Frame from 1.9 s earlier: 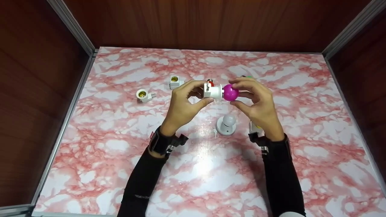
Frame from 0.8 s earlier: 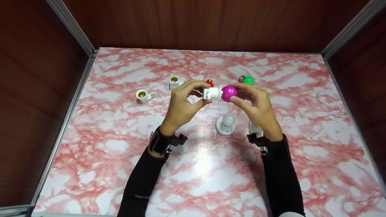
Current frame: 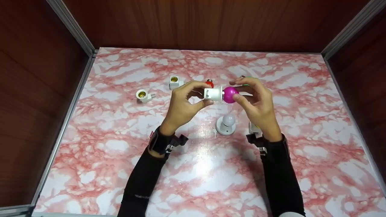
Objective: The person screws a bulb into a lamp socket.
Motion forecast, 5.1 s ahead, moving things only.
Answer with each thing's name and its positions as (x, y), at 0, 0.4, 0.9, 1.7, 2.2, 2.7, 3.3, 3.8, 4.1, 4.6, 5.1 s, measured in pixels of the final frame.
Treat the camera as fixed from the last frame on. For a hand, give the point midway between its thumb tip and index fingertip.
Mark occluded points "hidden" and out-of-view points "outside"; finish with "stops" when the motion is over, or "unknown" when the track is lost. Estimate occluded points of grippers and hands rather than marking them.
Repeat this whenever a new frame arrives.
right hand: (237, 87) (233, 95) (233, 93) (234, 92) (233, 92) (234, 91) (235, 91) (234, 96) (233, 95) stops

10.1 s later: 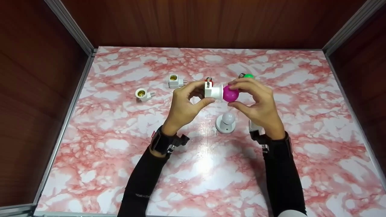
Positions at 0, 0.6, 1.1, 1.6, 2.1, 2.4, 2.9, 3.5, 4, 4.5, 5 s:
magenta light bulb: (230, 93) (231, 94) (230, 93) (229, 92) (228, 91) (226, 92) (223, 95) (216, 103) (212, 110) (210, 118) (207, 120)
white plug-in socket with red switch: (213, 91) (214, 91) (213, 91) (212, 90) (211, 90) (210, 91) (209, 95) (204, 104) (206, 115) (205, 122) (203, 124)
left hand: (215, 90) (216, 91) (215, 89) (213, 86) (213, 87) (215, 91) (215, 94) (210, 103) (212, 113) (212, 121) (208, 124)
right hand: (232, 94) (233, 93) (232, 92) (232, 90) (231, 89) (230, 90) (227, 92) (220, 98) (245, 87) (261, 80) (259, 77)

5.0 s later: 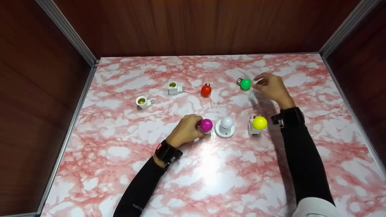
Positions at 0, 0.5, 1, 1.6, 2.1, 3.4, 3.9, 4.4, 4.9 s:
green light bulb: (245, 84) (245, 84) (244, 83) (245, 87) (248, 91) (247, 82) (232, 87) (219, 94) (218, 96)
white round-rimmed plug-in socket: (143, 102) (143, 102) (143, 102) (144, 101) (148, 102) (176, 87) (194, 91) (200, 98) (202, 98)
left hand: (207, 129) (201, 125) (166, 95) (150, 98) (152, 99) (181, 84) (200, 88) (209, 95) (211, 95)
right hand: (256, 81) (251, 79) (246, 81) (246, 85) (249, 88) (253, 80) (239, 85) (227, 94) (226, 95)

